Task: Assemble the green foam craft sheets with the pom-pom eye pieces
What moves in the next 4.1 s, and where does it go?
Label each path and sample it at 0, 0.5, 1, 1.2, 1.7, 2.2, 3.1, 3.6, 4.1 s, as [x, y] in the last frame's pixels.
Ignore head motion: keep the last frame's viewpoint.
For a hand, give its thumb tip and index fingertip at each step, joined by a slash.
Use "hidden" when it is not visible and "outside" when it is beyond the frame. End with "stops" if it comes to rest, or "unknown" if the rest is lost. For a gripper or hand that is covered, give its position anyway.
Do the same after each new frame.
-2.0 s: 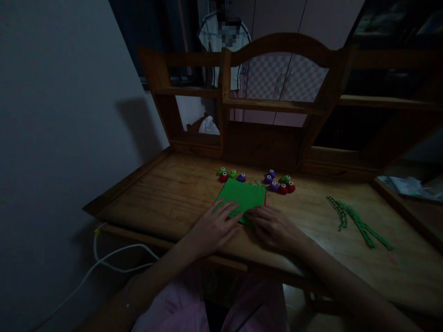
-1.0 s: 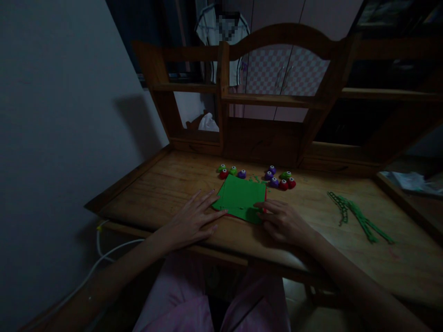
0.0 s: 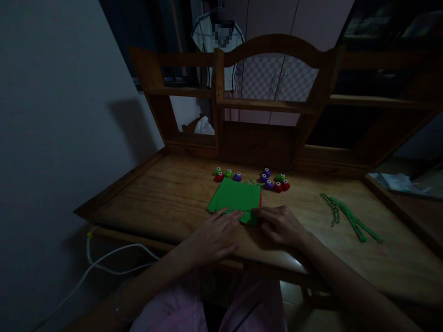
left hand: [240, 248]/[245, 224] [232, 235]/[241, 226] [221, 234]/[231, 223] [215, 234]/[226, 222] [211, 235]/[222, 221] [238, 246]/[247, 224] [215, 242]/[225, 223] [212, 244]/[221, 220] [199, 203]/[201, 196]
right hand: [265, 224]/[257, 220] [262, 230]/[248, 220] [262, 233]/[248, 222] [264, 232]/[252, 223] [266, 231]/[256, 224] [266, 230]/[256, 224] [264, 230]/[258, 226] [264, 228]/[260, 227] [253, 207]/[251, 196]

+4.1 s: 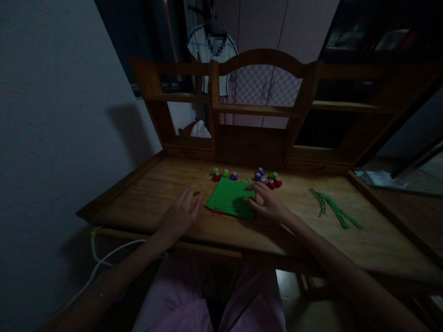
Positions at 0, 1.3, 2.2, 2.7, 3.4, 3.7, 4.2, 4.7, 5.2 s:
green craft sheet: [234, 196] [241, 191] [238, 192] stops
left hand: [200, 200]/[201, 194] [223, 200]/[227, 194] [220, 201]/[227, 193] [219, 202]/[227, 193] [219, 202]/[228, 193] stops
right hand: [249, 202]/[247, 192] [229, 206]/[228, 197] [222, 204]/[221, 202] [221, 203]/[220, 202] [221, 205]/[221, 205] [227, 208]/[225, 206] [224, 205]/[224, 204] [230, 211]/[230, 209] [229, 206]/[227, 205]

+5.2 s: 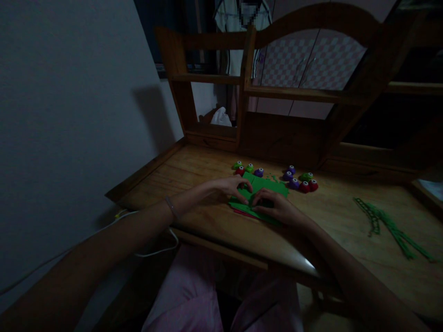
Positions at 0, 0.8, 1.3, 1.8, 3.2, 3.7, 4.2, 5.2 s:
perforated green paper strip: hidden [258, 209] [263, 209] [265, 221] [281, 231] [282, 227] [289, 235] [267, 222]
right hand: [256, 209]/[253, 206] [263, 212]/[258, 206] [267, 216]/[264, 214] [268, 213]/[263, 210] [277, 220]/[274, 219] [276, 218]/[271, 215] [285, 223]/[275, 217] [266, 210]/[263, 208]

